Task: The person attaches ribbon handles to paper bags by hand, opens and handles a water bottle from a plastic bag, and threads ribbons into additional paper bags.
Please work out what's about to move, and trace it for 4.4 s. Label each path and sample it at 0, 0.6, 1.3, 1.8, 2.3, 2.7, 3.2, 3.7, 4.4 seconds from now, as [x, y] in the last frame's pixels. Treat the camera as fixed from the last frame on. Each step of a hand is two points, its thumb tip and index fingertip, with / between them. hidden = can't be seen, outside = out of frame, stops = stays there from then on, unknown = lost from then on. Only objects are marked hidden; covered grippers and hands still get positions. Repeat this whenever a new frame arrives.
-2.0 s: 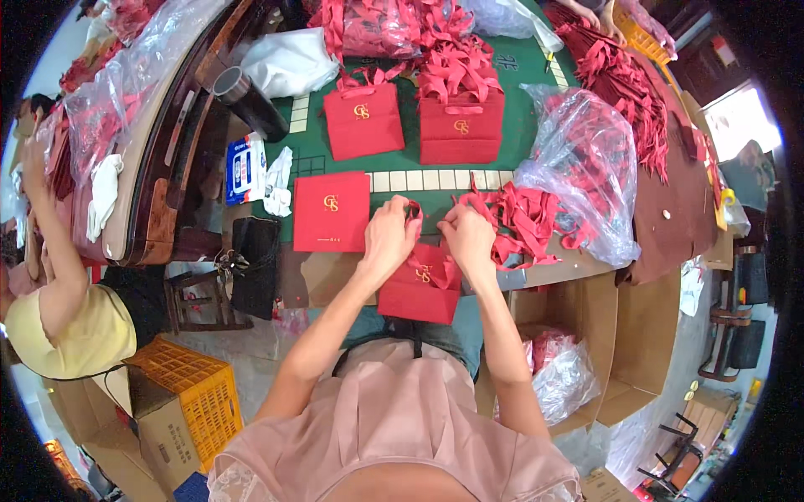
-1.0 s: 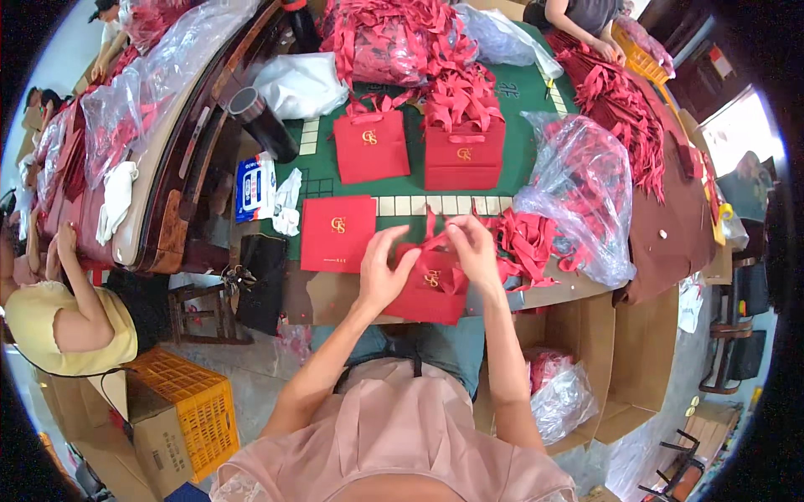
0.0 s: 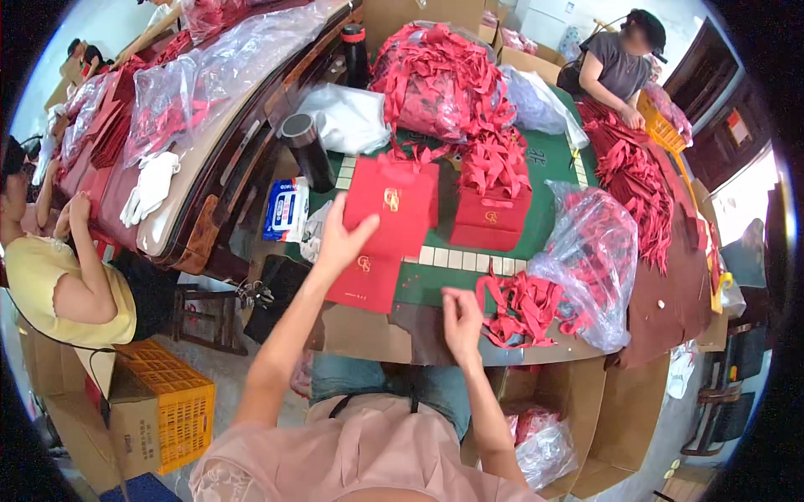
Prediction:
red paper gift bag: [388, 210] [408, 195] [402, 198] stops
red paper gift bag: [364, 276] [370, 273] [422, 326] [429, 333] [430, 331] [430, 331] [432, 336] [433, 339] [429, 343]
red ribbon handle: hidden hidden [479, 297] [441, 293] [434, 330] [461, 348] [451, 319] [446, 320] [442, 314]
left hand: [380, 220]/[368, 198] [389, 204]/[368, 189] [415, 313]/[414, 290] [421, 304]/[424, 305] [429, 309]/[436, 311] [437, 318]/[438, 307] [438, 317]/[437, 300] [435, 319]/[438, 312] [433, 323]/[436, 314]
right hand: [450, 297]/[450, 291] [383, 294]/[399, 296] [468, 321]/[479, 320] [453, 314]/[448, 301] [442, 325]/[445, 316] [467, 327]/[469, 330] [454, 314]/[456, 309] stops

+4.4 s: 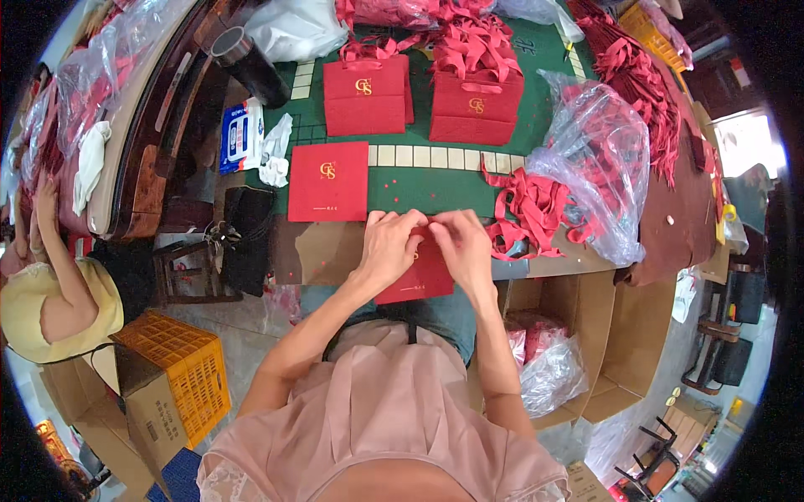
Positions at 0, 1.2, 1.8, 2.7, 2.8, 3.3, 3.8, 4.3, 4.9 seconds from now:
red paper gift bag: [416, 261] [407, 257] [402, 241] [402, 241] [402, 241] [399, 244] [394, 250] [411, 255] [403, 263]
red ribbon handle: [430, 223] [432, 213] [438, 209] [455, 222] [457, 224] [447, 215] [451, 218] [447, 209] [424, 207]
left hand: [420, 235]/[423, 225] [415, 232]/[411, 223] [436, 233]/[432, 216] [405, 260]/[403, 244] [404, 259]/[401, 243] [387, 219]/[383, 192] [390, 222]/[389, 210] [392, 223]/[392, 214] [399, 231]/[392, 218]
right hand: [438, 226]/[443, 223] [461, 204]/[460, 203] [450, 221]/[449, 222] [412, 273]/[417, 254] [409, 273]/[413, 258] [410, 234]/[413, 228] [405, 227]/[412, 226] [404, 228]/[413, 229] [419, 223]/[421, 217]

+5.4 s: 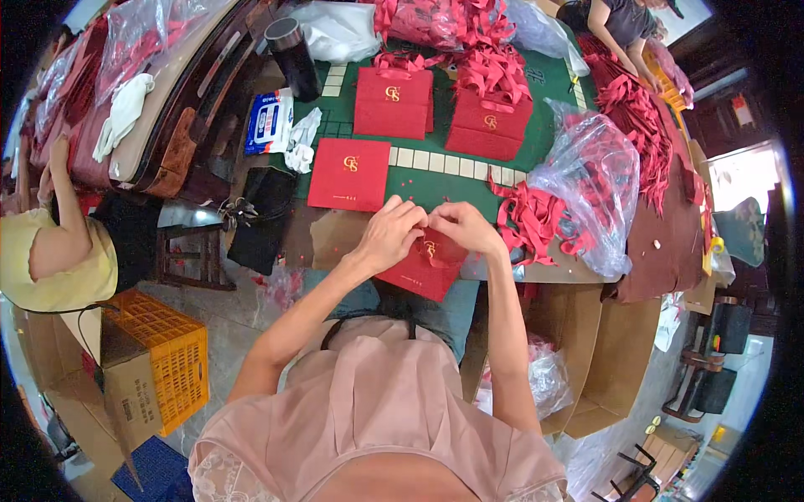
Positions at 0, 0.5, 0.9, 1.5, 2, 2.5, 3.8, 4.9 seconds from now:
red paper gift bag: [425, 257] [419, 250] [431, 253] [431, 256] [427, 259] [428, 228] [425, 239] [422, 249]
red ribbon handle: [440, 255] [434, 245] [452, 211] [451, 225] [453, 232] [475, 204] [454, 171] [454, 171]
red ribbon handle: hidden hidden hidden hidden hidden hidden [500, 241] [445, 229]
left hand: [419, 232]/[419, 225] [416, 222]/[417, 215] [412, 221]/[413, 210] [421, 206]/[412, 202] [429, 211]/[424, 210] [400, 230]/[387, 204] [422, 281]/[436, 235] [426, 236]/[431, 221]
right hand: [430, 221]/[428, 223] [424, 204]/[419, 211] [456, 186]/[455, 188] [440, 200]/[441, 200] [436, 202]/[433, 200] [478, 188]/[472, 189] [484, 257]/[487, 255] [440, 232]/[451, 237]

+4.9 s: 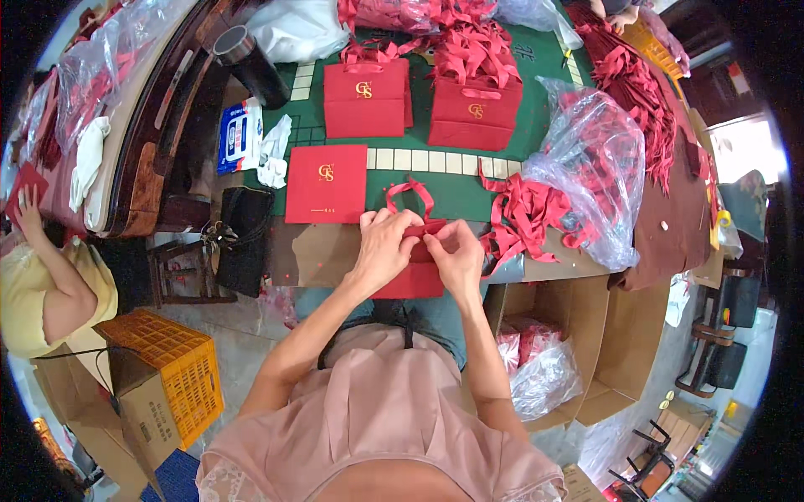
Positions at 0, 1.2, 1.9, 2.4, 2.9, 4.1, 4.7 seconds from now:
red paper gift bag: [410, 259] [407, 261] [413, 255] [410, 237] stops
red ribbon handle: [435, 231] [450, 263] [454, 246] [449, 240] [419, 219] [442, 219] [442, 212]
left hand: [415, 240]/[419, 225] [418, 245]/[430, 236] [425, 233]/[420, 224] [441, 233]/[434, 209] [394, 248]/[396, 240] [389, 245]/[392, 227] [386, 220]/[387, 197]
right hand: [430, 236]/[442, 239] [437, 231]/[439, 232] [468, 214]/[468, 206] [452, 224]/[451, 223] [462, 217]/[468, 216] [404, 251]/[407, 240] [411, 222]/[417, 219]

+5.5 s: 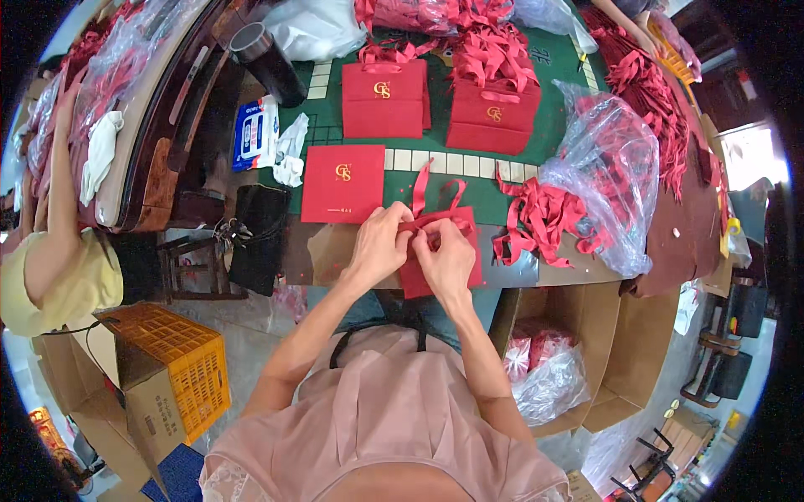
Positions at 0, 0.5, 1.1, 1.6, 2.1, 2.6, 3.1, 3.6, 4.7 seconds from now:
red ribbon handle: [457, 225] [460, 229] [459, 224] [464, 224] [442, 271] [444, 275] [431, 238] [437, 238] [437, 238]
crumpled white tissue: [288, 171] [288, 171] [288, 171] [288, 171] [288, 171] [288, 171] [288, 171] [286, 167] [406, 416]
left hand: [406, 230]/[406, 219] [406, 232]/[411, 223] [408, 235]/[411, 225] [415, 233]/[416, 223] [420, 241]/[420, 232] [419, 242]/[420, 236] [404, 215]/[404, 201] [293, 179]/[292, 165] [385, 463]/[381, 445]
right hand: [422, 233]/[430, 233] [422, 235]/[430, 234] [423, 235]/[430, 231] [428, 233]/[433, 229] [435, 229]/[436, 227] [429, 224]/[428, 226] [460, 182]/[457, 174] [427, 280]/[423, 272] [439, 437]/[457, 428]

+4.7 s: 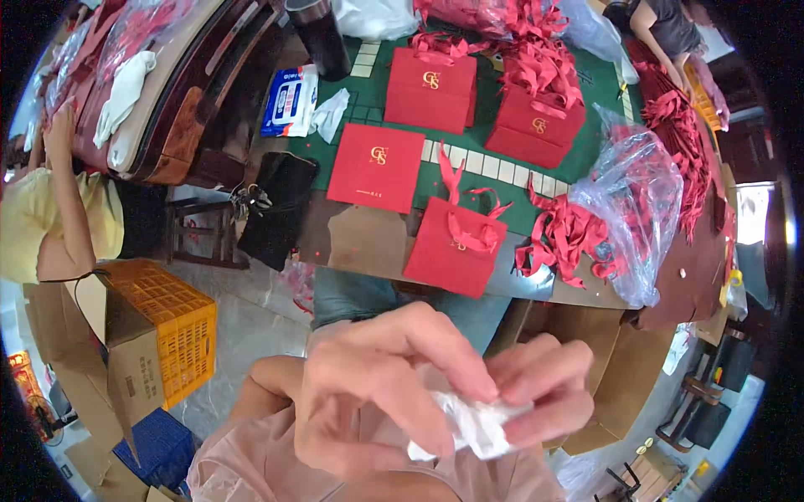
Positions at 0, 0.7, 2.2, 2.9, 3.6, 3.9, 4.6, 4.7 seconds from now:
red paper gift bag: [455, 248] [455, 248] [455, 248] [456, 249] [463, 243] [454, 258] [433, 93] [424, 93]
red ribbon handle: [472, 236] [472, 236] [479, 239] [477, 227] [484, 221] [485, 206] hidden hidden
crumpled white tissue: [471, 424] hidden [323, 136] stops
left hand: [426, 472]/[421, 452] outside [445, 188]/[438, 177] [467, 198]/[465, 195] [461, 243]/[444, 195] [448, 263]/[439, 215] [441, 97]/[401, 65] [440, 100]/[399, 64]
right hand: [474, 445]/[495, 437] outside [512, 210]/[519, 217] [492, 200]/[494, 193] [510, 188]/[505, 191] [506, 172]/[503, 173] [474, 243]/[472, 237] [472, 246]/[470, 239]

